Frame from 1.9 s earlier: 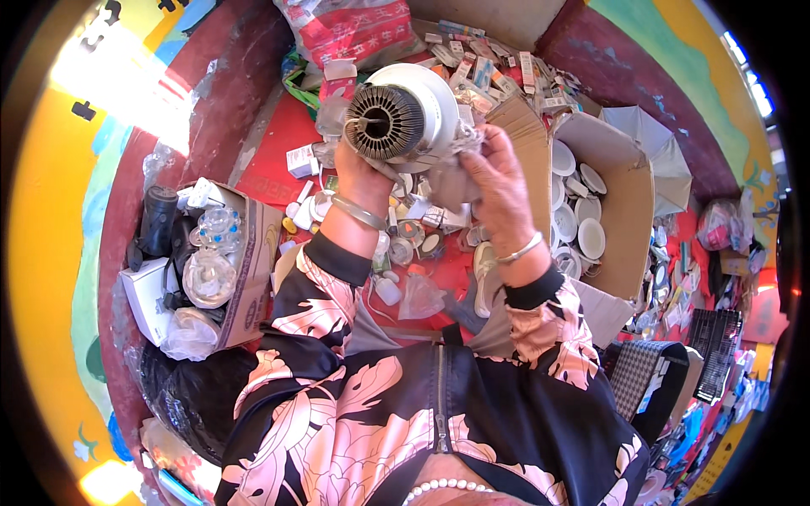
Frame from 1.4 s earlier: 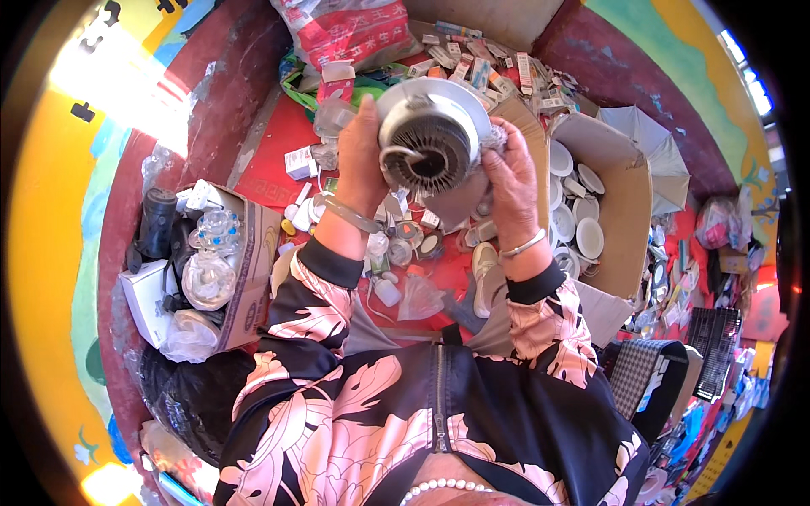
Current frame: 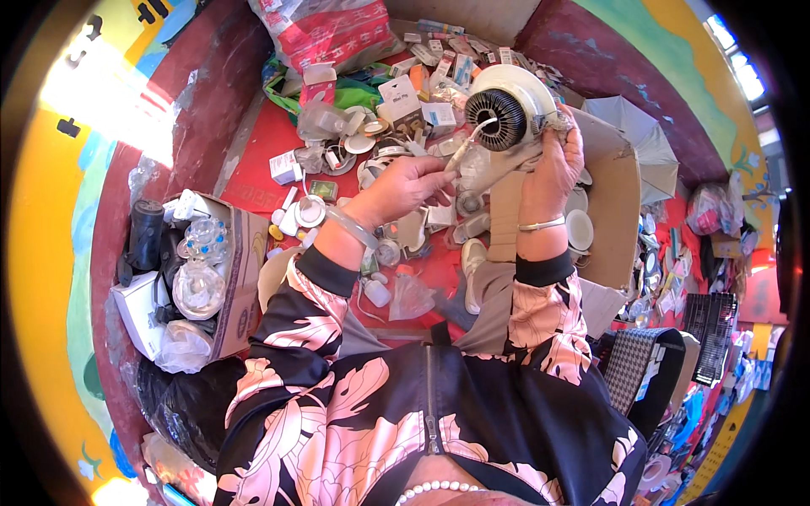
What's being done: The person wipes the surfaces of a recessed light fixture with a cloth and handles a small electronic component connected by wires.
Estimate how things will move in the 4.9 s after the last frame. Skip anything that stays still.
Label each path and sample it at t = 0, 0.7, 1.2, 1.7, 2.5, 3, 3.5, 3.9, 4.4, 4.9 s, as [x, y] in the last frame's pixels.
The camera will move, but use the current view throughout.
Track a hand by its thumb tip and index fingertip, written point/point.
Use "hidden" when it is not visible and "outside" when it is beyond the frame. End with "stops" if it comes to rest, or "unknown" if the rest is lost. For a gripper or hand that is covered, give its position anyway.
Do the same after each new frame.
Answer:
white recessed light fixture with black heat sink: [509, 109] [432, 116] [393, 115] [413, 131] [425, 204] [418, 156] [415, 148] [430, 190] [431, 186] [391, 131]
gray-beige cleaning cloth: [516, 157] [451, 182] [456, 150] [467, 170] [453, 195] [471, 177] [466, 172] [451, 173] [452, 174] [489, 149]
left hand: [449, 168]/[454, 176] [385, 120]/[410, 111] [339, 111]/[363, 97] [345, 113]/[383, 100] [434, 154]/[423, 167] [357, 106]/[392, 115] [355, 104]/[384, 119] [406, 125]/[407, 153] [395, 125]/[405, 146] [326, 112]/[356, 100]
right hand: [549, 124]/[557, 103] [482, 138]/[480, 116] [501, 127]/[480, 96] [477, 142]/[466, 119] [456, 177]/[437, 155] [469, 153]/[460, 125] [465, 163]/[466, 139] [459, 174]/[449, 161] [461, 171]/[446, 156] [502, 128]/[510, 96]

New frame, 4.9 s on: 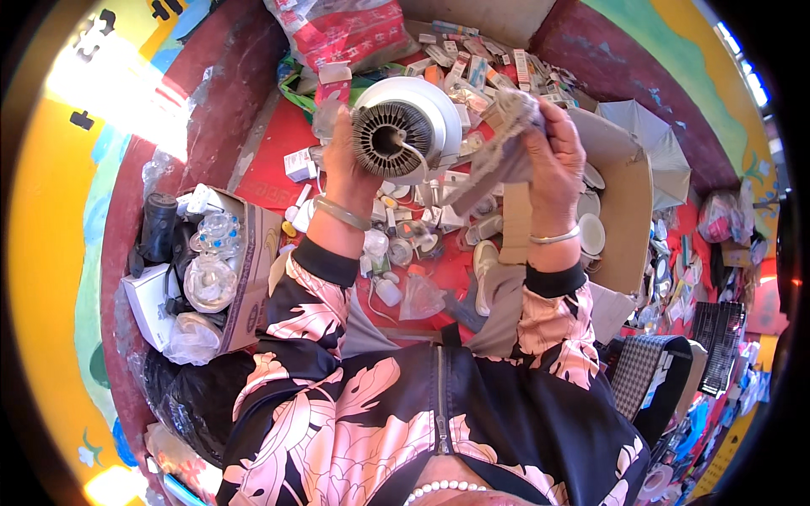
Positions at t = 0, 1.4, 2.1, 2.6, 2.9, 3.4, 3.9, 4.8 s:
white recessed light fixture with black heat sink: [405, 130] [410, 129] [412, 120] [401, 121] [404, 118] [405, 120] [421, 122] [395, 121]
gray-beige cleaning cloth: [501, 149] [443, 163] [436, 161] [471, 197] [477, 153] [455, 176] [451, 190] [509, 170]
left hand: [340, 110]/[370, 99] [359, 132]/[386, 117] [350, 123]/[380, 110] [360, 124]/[383, 113] [349, 121]/[374, 106] [347, 122]/[374, 106] [352, 119]/[382, 99] [347, 123]/[362, 115]
right hand: [514, 129]/[522, 97] [452, 150]/[446, 131] [457, 157]/[446, 138] [483, 170]/[469, 159] [503, 153]/[491, 140] [486, 150]/[471, 141] [470, 135]/[486, 123] [547, 128]/[551, 115]

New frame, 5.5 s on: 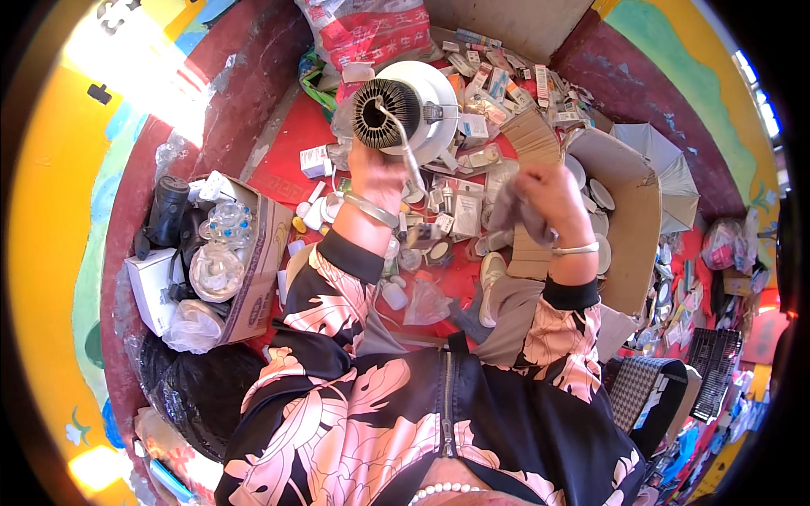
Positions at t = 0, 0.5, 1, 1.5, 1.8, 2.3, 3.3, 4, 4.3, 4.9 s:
white recessed light fixture with black heat sink: [405, 113] [437, 119] [445, 126] [443, 127] [425, 122] [413, 110] [448, 129] [428, 116] [439, 124] [432, 117]
gray-beige cleaning cloth: [516, 206] [515, 164] [473, 208] [483, 142] [483, 127] [527, 159] [470, 185] [514, 169] [466, 171] [510, 172]
left hand: [375, 111]/[394, 98] [378, 115]/[406, 98] [382, 117]/[410, 106] [383, 126]/[411, 111] [415, 135]/[409, 118] [372, 110]/[385, 96] [407, 116]/[427, 106] [370, 119]/[400, 103] [384, 123]/[417, 103] [370, 112]/[399, 98]
right hand: [522, 183]/[526, 183] [557, 133]/[555, 112] [493, 144]/[493, 131] [481, 147]/[480, 129] [458, 165]/[453, 148] [578, 130]/[569, 117] [501, 156]/[499, 123] [541, 132]/[549, 115] [480, 146]/[481, 130] [541, 148]/[532, 132]

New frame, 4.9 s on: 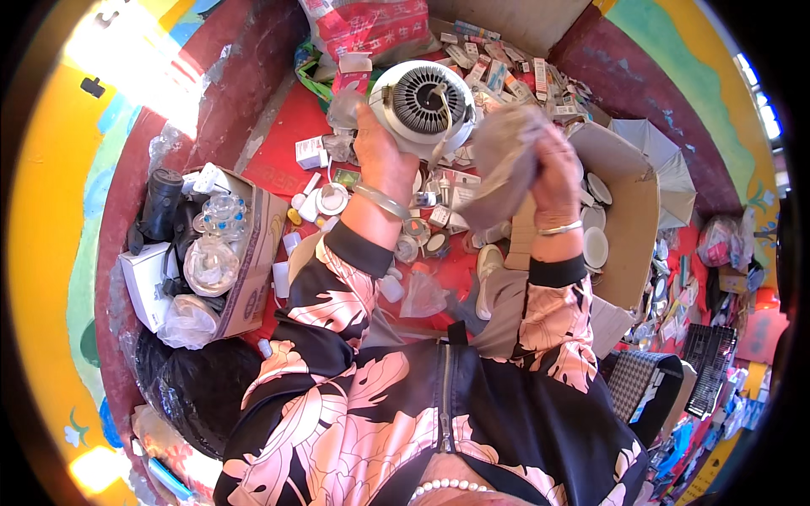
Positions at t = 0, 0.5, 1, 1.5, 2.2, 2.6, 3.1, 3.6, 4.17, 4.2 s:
white recessed light fixture with black heat sink: [423, 108] [463, 139] [466, 184] [473, 144] [466, 178] [465, 151] stops
gray-beige cleaning cloth: [504, 162] [509, 150] [499, 180] [494, 207] [474, 144] [551, 154] [501, 189] [512, 175] [504, 199] [506, 200]
left hand: [359, 104]/[389, 88] [397, 88]/[440, 94] [453, 110]/[457, 145] [409, 101]/[447, 113] [426, 112]/[446, 147] [431, 99]/[447, 125] [442, 113]/[441, 142] [428, 108]/[440, 137] [415, 100]/[435, 121] [419, 103]/[436, 126]
right hand: [535, 138]/[525, 121] [520, 138]/[509, 112] [499, 155]/[492, 144] [529, 132]/[525, 117] [483, 152]/[477, 133] [561, 129]/[561, 112] [510, 146]/[504, 126] [540, 133]/[535, 120] [512, 154]/[510, 140] [512, 154]/[509, 141]

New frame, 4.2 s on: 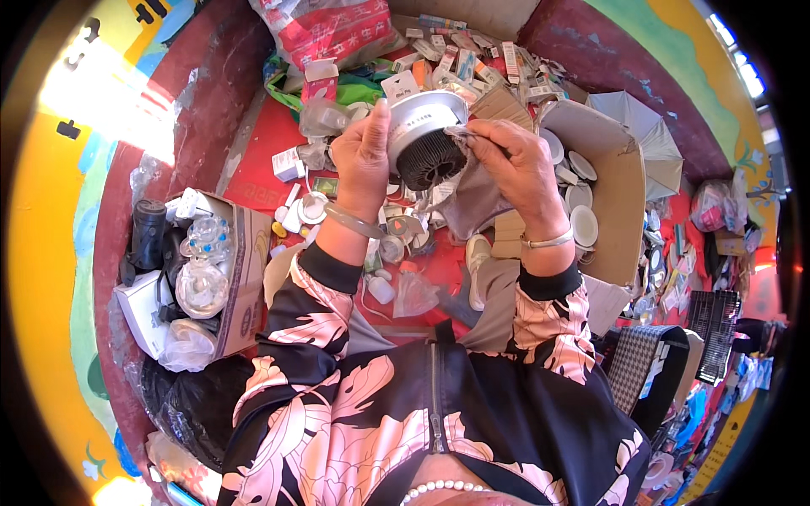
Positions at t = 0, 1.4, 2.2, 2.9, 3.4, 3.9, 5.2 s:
white recessed light fixture with black heat sink: [427, 140] [416, 139] [431, 146] [439, 154] stops
gray-beige cleaning cloth: [475, 192] [473, 195] [505, 163] [482, 196] [475, 183] [468, 189] [462, 187]
left hand: [374, 105]/[395, 126] [360, 110]/[404, 106] [379, 105]/[407, 127] [401, 121]/[398, 158] [387, 117]/[405, 127] [398, 118]/[406, 143] [416, 135]/[403, 157]
right hand: [475, 144]/[471, 130] [476, 138]/[464, 120] [514, 122]/[505, 114] [475, 143]/[478, 118] [471, 135]/[470, 106] [476, 126]/[471, 112] [470, 144]/[464, 128]

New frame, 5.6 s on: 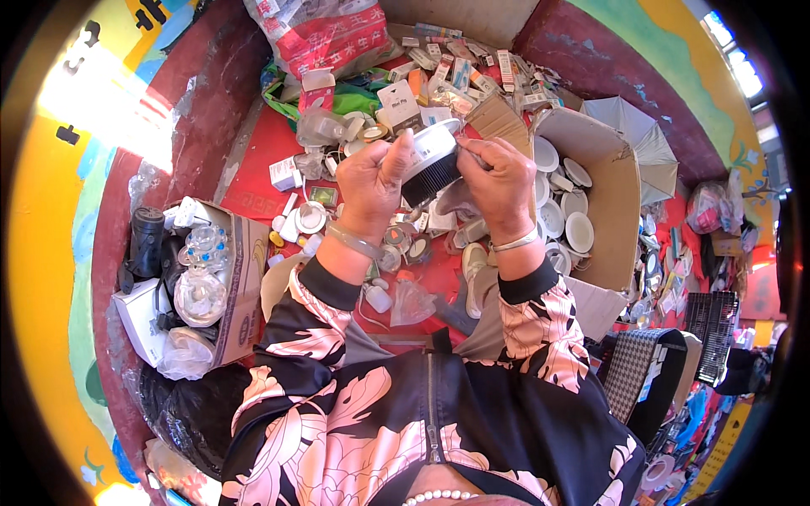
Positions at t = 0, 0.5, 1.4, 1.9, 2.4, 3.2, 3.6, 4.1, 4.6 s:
white recessed light fixture with black heat sink: [429, 163] [426, 159] [432, 163] [433, 172] [415, 153] [416, 154] [421, 162] [416, 159] [401, 141]
gray-beige cleaning cloth: [457, 196] [499, 194] [457, 206] [502, 190] [480, 197] [498, 196] [461, 215] [467, 208] [464, 207]
left hand: [410, 140]/[404, 160] [372, 116]/[398, 138] [415, 143]/[406, 163] [411, 139]/[401, 164] [359, 117]/[392, 115] [361, 117]/[403, 116] [368, 116]/[414, 120] [364, 117]/[405, 117] [341, 114]/[385, 106]
right hand: [466, 151]/[464, 141] [524, 128]/[520, 121] [469, 155]/[473, 152] [532, 126]/[536, 127] [501, 140]/[502, 131] [511, 153]/[503, 139] [477, 152]/[481, 144] [475, 157]/[467, 143] [476, 157]/[479, 142]

